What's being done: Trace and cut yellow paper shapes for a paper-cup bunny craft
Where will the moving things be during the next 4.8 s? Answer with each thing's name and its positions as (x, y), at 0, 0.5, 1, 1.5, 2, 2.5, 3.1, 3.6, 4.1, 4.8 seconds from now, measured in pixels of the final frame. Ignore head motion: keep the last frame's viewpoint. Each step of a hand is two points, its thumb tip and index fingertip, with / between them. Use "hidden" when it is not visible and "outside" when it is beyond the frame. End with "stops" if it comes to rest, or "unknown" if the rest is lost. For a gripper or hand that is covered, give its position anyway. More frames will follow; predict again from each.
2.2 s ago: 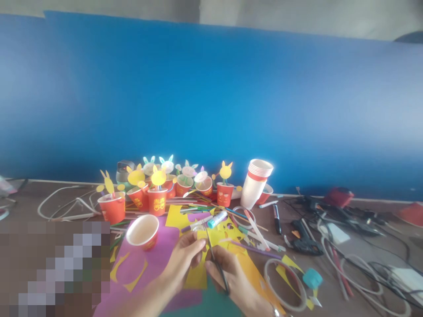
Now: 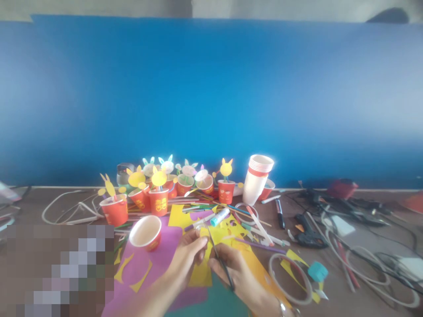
left hand: (209, 237)/(204, 247) (210, 240)/(205, 247) (210, 239)/(205, 246) (210, 238)/(203, 245) (210, 238)/(204, 245) (211, 239)/(205, 246) (201, 235)/(200, 240) (210, 236)/(205, 247) stops

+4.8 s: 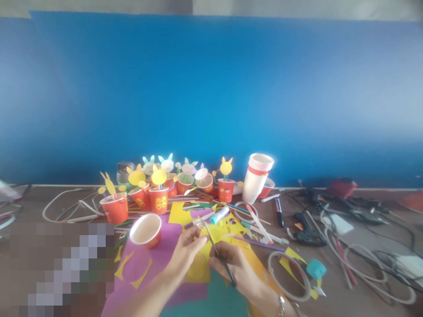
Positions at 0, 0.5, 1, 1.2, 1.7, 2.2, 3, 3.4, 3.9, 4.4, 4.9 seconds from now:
left hand: (209, 236)/(204, 244) (209, 236)/(203, 243) (207, 234)/(202, 242) (210, 236)/(215, 236) (209, 238)/(215, 232) (207, 238)/(209, 239) (207, 236)/(206, 247) (205, 235)/(203, 247) (207, 236)/(205, 247) (205, 234)/(203, 247) (206, 235)/(205, 242)

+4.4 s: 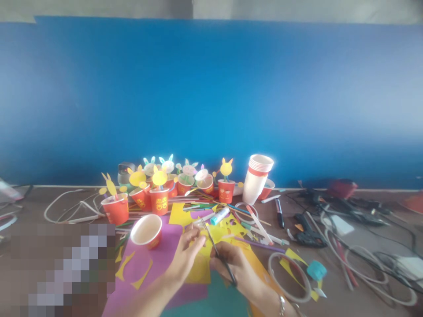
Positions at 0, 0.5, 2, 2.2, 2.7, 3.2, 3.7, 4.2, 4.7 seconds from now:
black-handled scissors: (217, 253) (218, 254) (218, 253) (218, 253) (225, 247) (234, 238) (240, 233) (234, 241) (229, 247)
yellow paper scrap: hidden hidden hidden hidden hidden hidden (213, 245) (214, 237) (211, 235)
left hand: (205, 235)/(203, 248) (206, 236)/(206, 243) (204, 239)/(200, 232) (204, 239)/(200, 231) (200, 234)/(199, 247) (191, 243)/(200, 236) (210, 258)/(222, 252) (208, 237)/(215, 235) (213, 238)/(210, 241)
right hand: (207, 265)/(213, 262) (206, 265)/(212, 261) (207, 265)/(213, 262) (207, 265)/(213, 263) (213, 250)/(218, 251) (222, 239)/(228, 243) (226, 238)/(231, 233) (221, 243)/(226, 235) (217, 252)/(221, 243)

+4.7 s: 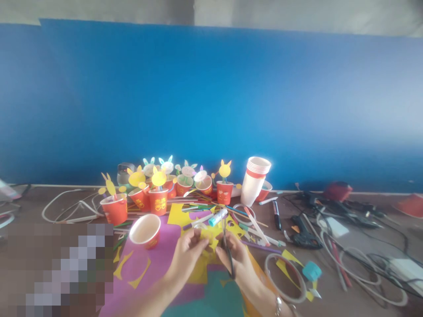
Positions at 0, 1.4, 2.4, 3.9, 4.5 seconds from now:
black-handled scissors: (227, 247) (219, 254) stops
right hand: (214, 252)/(218, 244) (206, 261)/(211, 258) (207, 260)/(209, 257) (207, 260)/(212, 261) (206, 260)/(209, 261)

